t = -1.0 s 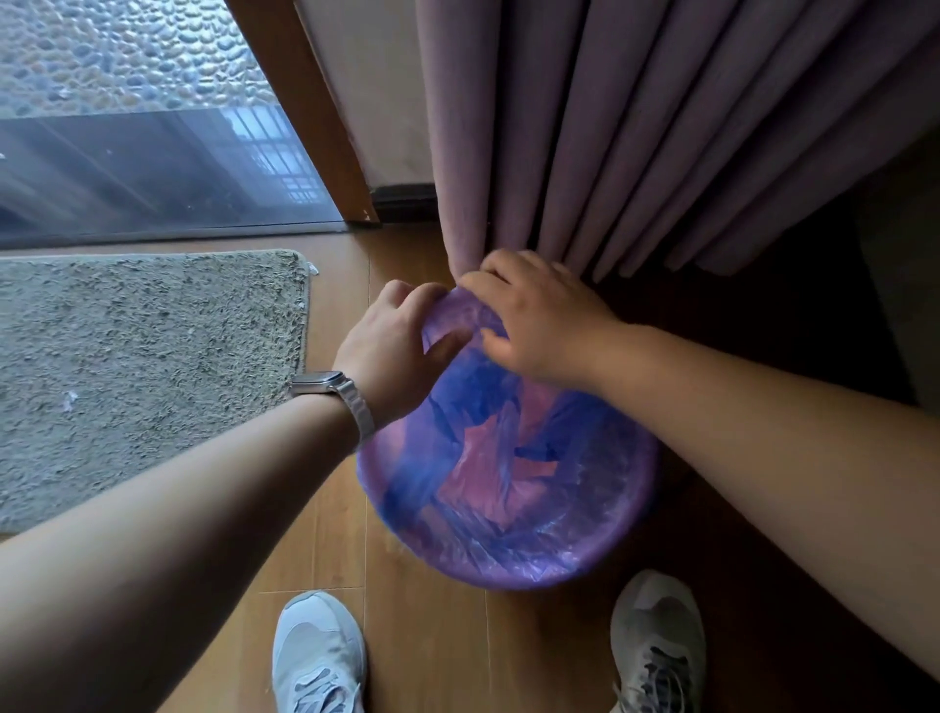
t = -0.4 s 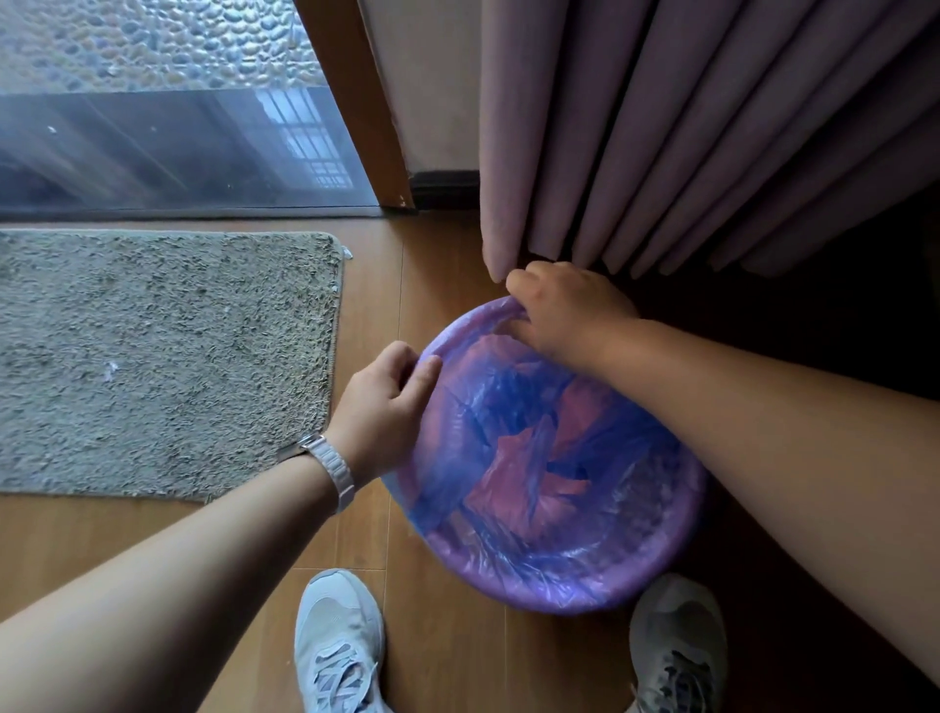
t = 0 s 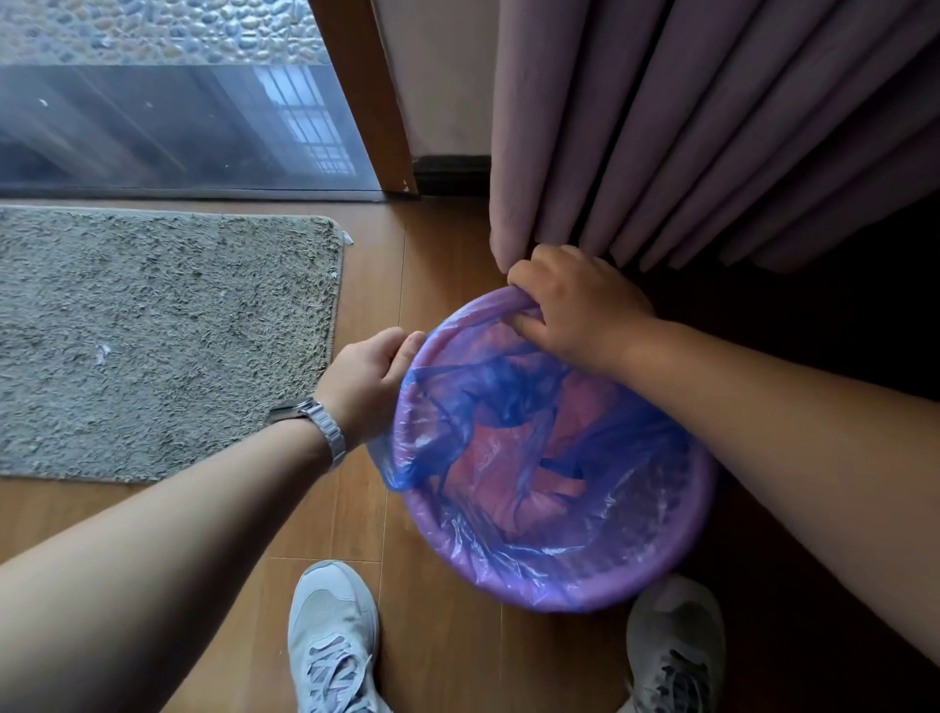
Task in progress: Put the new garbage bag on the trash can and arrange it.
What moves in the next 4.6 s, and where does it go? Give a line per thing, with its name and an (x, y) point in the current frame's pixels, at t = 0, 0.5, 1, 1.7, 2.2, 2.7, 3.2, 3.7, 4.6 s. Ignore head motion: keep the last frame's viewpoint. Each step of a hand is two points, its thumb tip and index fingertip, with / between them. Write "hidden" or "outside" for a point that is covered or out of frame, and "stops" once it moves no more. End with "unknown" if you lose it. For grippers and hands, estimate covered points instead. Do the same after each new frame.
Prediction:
pink plastic trash can: (554, 448) (558, 451) (561, 452) (579, 418) (550, 488) (517, 441) (503, 420) (508, 396) (509, 388)
blue translucent garbage bag: (543, 438) (550, 447) (558, 445) (579, 432) (545, 499) (509, 449) (499, 427) (504, 407) (504, 396)
left hand: (419, 335)/(394, 373) (457, 379)/(444, 348) (438, 376)/(424, 373) (438, 387)/(427, 380) (450, 382)/(440, 378) (415, 352)/(407, 349) (398, 342)/(377, 348) (396, 356)/(384, 357) (475, 484)/(461, 437)
right hand: (505, 315)/(525, 292) (478, 356)/(456, 328) (481, 328)/(508, 298) (590, 288)/(630, 283) (455, 361)/(478, 342) (545, 304)/(592, 324) (591, 319)/(627, 349) (617, 318)/(641, 349) (587, 478)/(602, 414)

